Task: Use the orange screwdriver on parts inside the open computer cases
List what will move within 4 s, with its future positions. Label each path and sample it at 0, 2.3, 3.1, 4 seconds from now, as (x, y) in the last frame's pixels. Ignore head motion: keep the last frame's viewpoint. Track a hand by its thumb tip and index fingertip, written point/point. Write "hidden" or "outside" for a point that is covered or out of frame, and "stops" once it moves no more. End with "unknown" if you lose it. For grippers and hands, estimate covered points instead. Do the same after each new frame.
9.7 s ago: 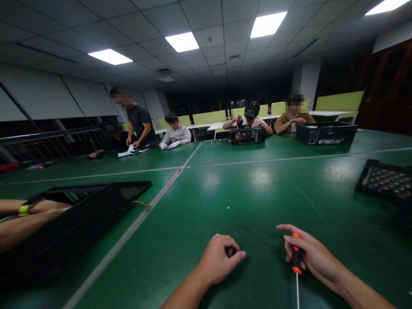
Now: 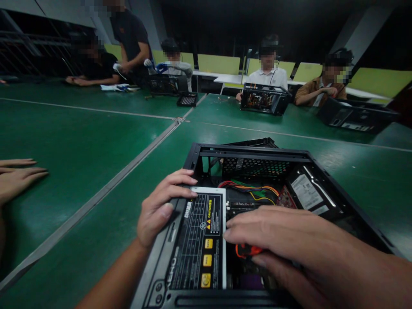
orange and black screwdriver: (247, 251) (408, 276) (205, 225) (299, 230)
open black computer case: (251, 232) (294, 268) hidden hidden
left hand: (173, 207)/(195, 200) (261, 245)/(251, 236) (193, 180)/(193, 171) (225, 210)/(223, 209)
right hand: (258, 248)/(230, 244) (378, 252)/(336, 204) (208, 190)/(195, 175) (305, 204)/(295, 210)

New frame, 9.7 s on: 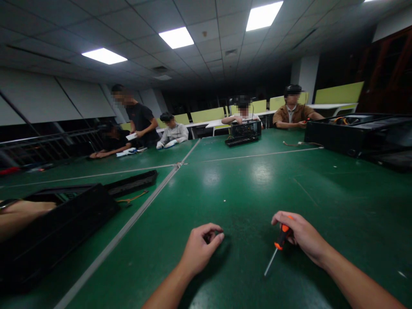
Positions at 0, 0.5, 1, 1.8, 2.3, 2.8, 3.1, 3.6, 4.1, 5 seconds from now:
orange and black screwdriver: (280, 241) (280, 241) (256, 248) (257, 254) stops
left hand: (224, 235)/(223, 236) (224, 235)/(224, 236) (241, 258)/(244, 259) (239, 262)/(241, 262) (239, 264)/(241, 263) (236, 258)/(239, 258) stops
right hand: (275, 214)/(273, 226) (275, 213)/(274, 225) (259, 242)/(250, 240) (265, 258)/(261, 255) (268, 261)/(264, 257) (268, 266)/(264, 261) stops

